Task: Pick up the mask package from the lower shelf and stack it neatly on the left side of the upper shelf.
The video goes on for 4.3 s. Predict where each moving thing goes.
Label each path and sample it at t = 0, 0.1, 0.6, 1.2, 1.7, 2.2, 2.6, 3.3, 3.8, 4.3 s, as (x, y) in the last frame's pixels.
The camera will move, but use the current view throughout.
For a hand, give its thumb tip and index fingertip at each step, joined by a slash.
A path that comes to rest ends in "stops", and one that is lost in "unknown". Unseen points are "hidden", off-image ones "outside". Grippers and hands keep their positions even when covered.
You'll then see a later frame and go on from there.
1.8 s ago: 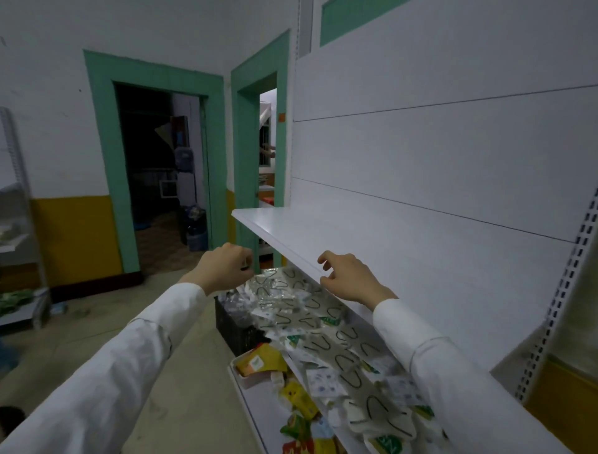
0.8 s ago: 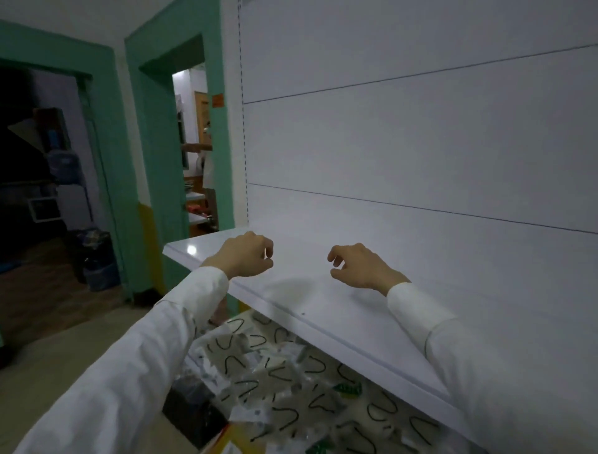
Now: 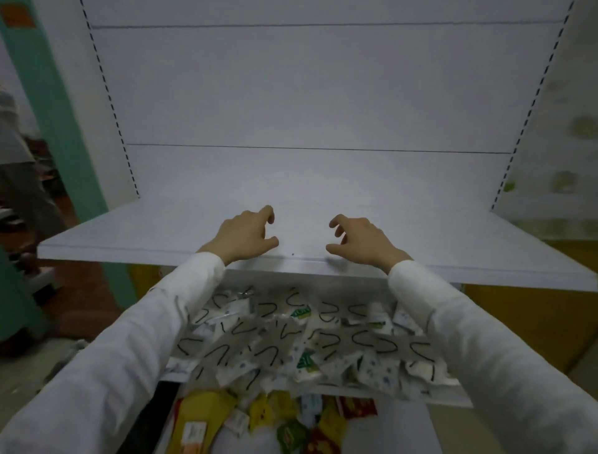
beige mask package with black loops: hidden hidden hidden (271, 340) (273, 340) (269, 327) (230, 328) (175, 329) (198, 324) (207, 314)
beige mask package with black loops: hidden hidden hidden (228, 333) (228, 333) (228, 333) (230, 336) (233, 341) (233, 319) (233, 313)
left hand: (278, 235)/(273, 220) (285, 248)/(280, 236) (243, 338)/(238, 340) (216, 342)/(218, 344) (241, 342)/(242, 346) (243, 336)/(246, 340) (233, 327)/(235, 323) (174, 331)/(174, 324) (193, 324)/(198, 317) (208, 304)/(219, 307)
right hand: (325, 245)/(329, 225) (331, 254)/(334, 237) (309, 335)/(309, 331) (285, 358)/(284, 370) (277, 354)/(291, 350) (285, 347)/(285, 342) (238, 350)/(237, 343) (243, 345)/(251, 343) (240, 326)/(240, 323) (238, 314)/(239, 307)

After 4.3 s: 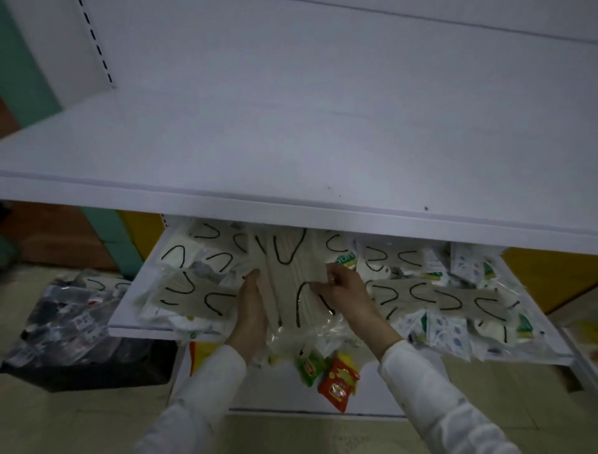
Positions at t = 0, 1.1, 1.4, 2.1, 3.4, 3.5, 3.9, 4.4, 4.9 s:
beige mask package with black loops: (299, 280) (346, 135) (338, 141) (335, 145) (152, 98) (153, 100) (151, 93) (158, 99) (158, 99)
left hand: (263, 268)/(274, 269) (294, 126)/(300, 90) (289, 133)/(291, 110) (267, 137)/(271, 133) (84, 79)/(98, 84) (88, 83)/(102, 88) (107, 65)/(108, 63) (287, 127)/(288, 129) (293, 298)/(296, 304)
right hand: (312, 284)/(311, 275) (375, 132)/(374, 122) (388, 136)/(406, 103) (399, 161)/(395, 148) (199, 103)/(198, 102) (201, 103)/(199, 104) (210, 80)/(211, 80) (338, 133)/(334, 116) (375, 313)/(360, 310)

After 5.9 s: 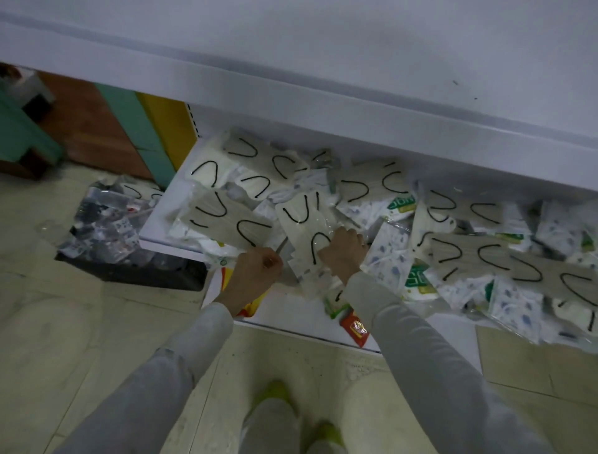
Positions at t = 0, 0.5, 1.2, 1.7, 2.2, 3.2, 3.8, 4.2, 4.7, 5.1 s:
cream mask package with black loops: (306, 227) (355, 206) (299, 241) (301, 242) (344, 242) (377, 209) hidden outside outside hidden
cream mask package with black loops: (430, 229) (430, 229) (430, 229) (430, 229) (435, 221) (367, 224) outside (525, 30) (535, 9) (511, 22)
left hand: (276, 262)/(277, 268) (285, 255)/(291, 263) (292, 229)/(289, 221) (293, 238)/(293, 229) (336, 237)/(338, 228) (366, 221)/(355, 205) outside outside outside (396, 11)/(406, 1)
right hand: (325, 249)/(337, 237) (358, 232)/(370, 222) (316, 258)/(316, 252) (394, 225)/(393, 238) (413, 225)/(418, 220) (419, 260)/(421, 245) unknown

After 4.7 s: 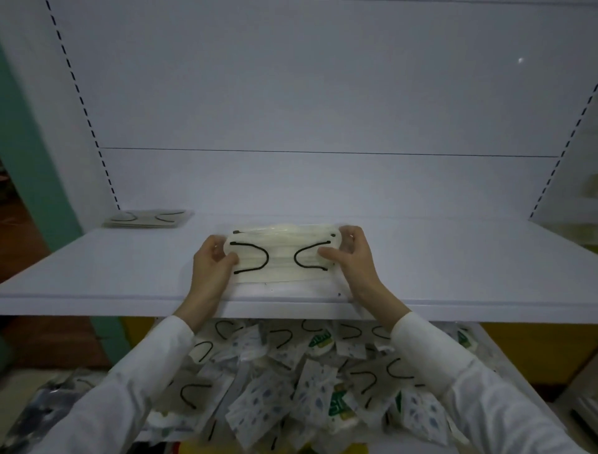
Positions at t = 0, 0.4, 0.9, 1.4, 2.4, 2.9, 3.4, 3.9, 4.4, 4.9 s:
cream mask package with black loops: (282, 256) (283, 256) (269, 234) (255, 221) stops
beige mask package with black loops: (187, 395) (187, 395) (187, 395) (187, 395) (187, 395) (187, 395) (187, 395) (187, 395) (172, 388) (175, 372)
left hand: (234, 257)/(234, 248) (232, 263)/(236, 259) (224, 229)/(218, 221) (216, 219)/(215, 217) (236, 222)/(225, 211) (251, 255)/(246, 246) (189, 369)/(183, 372) outside (153, 422)/(159, 412) (159, 407)/(161, 402)
right hand: (319, 250)/(334, 235) (322, 270)/(331, 240) (314, 231)/(311, 223) (291, 216)/(299, 213) (274, 225)/(294, 211) (298, 255)/(298, 237) (257, 371)/(250, 362) (218, 404)/(216, 403) (183, 390)/(195, 365) (189, 375)/(192, 372)

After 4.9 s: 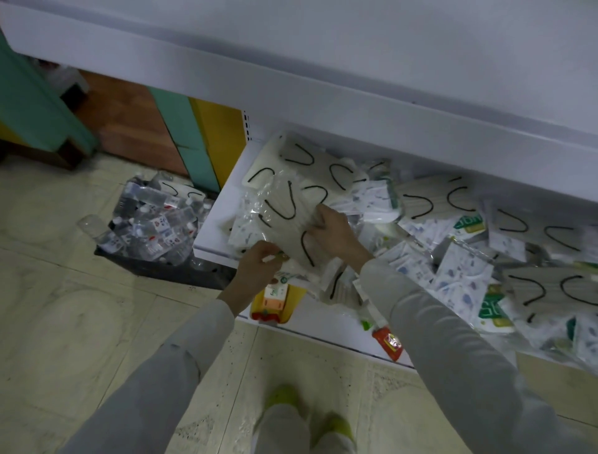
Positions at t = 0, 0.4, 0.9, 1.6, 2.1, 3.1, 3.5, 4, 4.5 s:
beige mask package with black loops: (294, 220) (311, 226) (389, 254) (433, 276) (470, 273) hidden hidden hidden hidden
beige mask package with black loops: (551, 290) (551, 290) (551, 290) (547, 291) (522, 274) outside outside outside outside
left hand: (281, 258)/(280, 251) (314, 229)/(316, 228) (389, 256)/(382, 241) (433, 283)/(423, 264) (464, 260)/(478, 263) outside outside outside/(569, 2) outside
right hand: (310, 227)/(317, 227) (319, 230)/(326, 222) (443, 274)/(441, 274) (562, 299)/(571, 309) (557, 278)/(562, 266) outside outside outside outside

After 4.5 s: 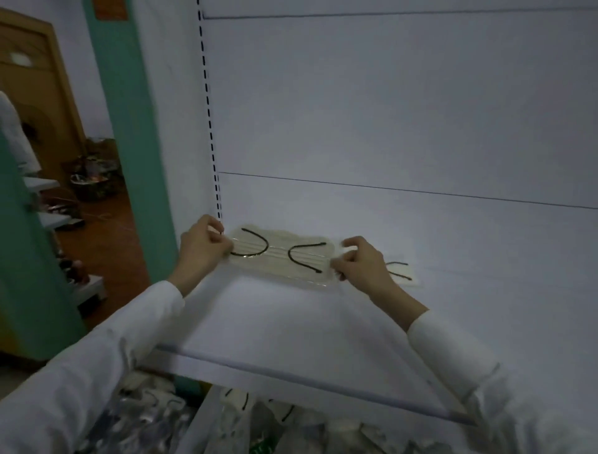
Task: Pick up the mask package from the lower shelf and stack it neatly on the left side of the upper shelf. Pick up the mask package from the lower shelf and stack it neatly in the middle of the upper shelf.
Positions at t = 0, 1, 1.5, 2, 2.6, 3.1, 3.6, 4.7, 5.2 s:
beige mask package with black loops: (279, 254) (253, 247) (240, 242) (240, 242) hidden hidden hidden hidden hidden
left hand: (229, 247)/(224, 234) (216, 240)/(211, 234) (290, 269)/(291, 265) outside outside outside outside outside outside
right hand: (334, 260)/(340, 248) (287, 249)/(294, 244) (340, 269)/(338, 249) outside/(507, 427) outside outside outside outside outside

